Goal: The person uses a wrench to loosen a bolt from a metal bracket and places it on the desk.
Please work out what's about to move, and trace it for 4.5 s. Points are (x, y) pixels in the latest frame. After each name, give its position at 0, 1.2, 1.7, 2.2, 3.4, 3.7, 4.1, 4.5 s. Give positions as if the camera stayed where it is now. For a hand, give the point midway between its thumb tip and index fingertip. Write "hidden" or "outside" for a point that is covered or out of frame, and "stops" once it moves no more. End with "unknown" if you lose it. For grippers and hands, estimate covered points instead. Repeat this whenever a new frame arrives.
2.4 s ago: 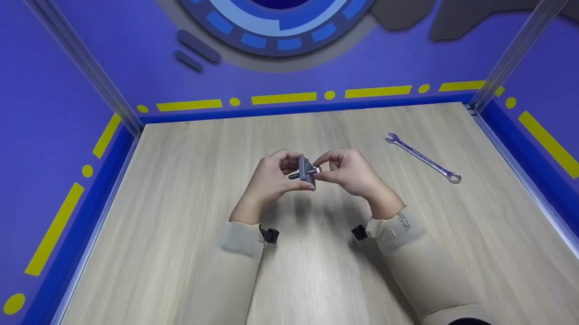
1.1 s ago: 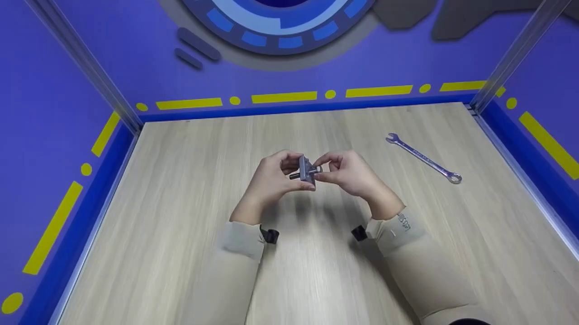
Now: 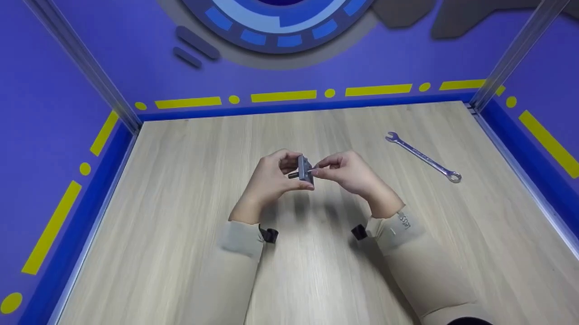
right hand: (316, 175) (319, 174) (319, 173) (321, 171) (320, 166) (319, 170) (319, 173) (321, 161)

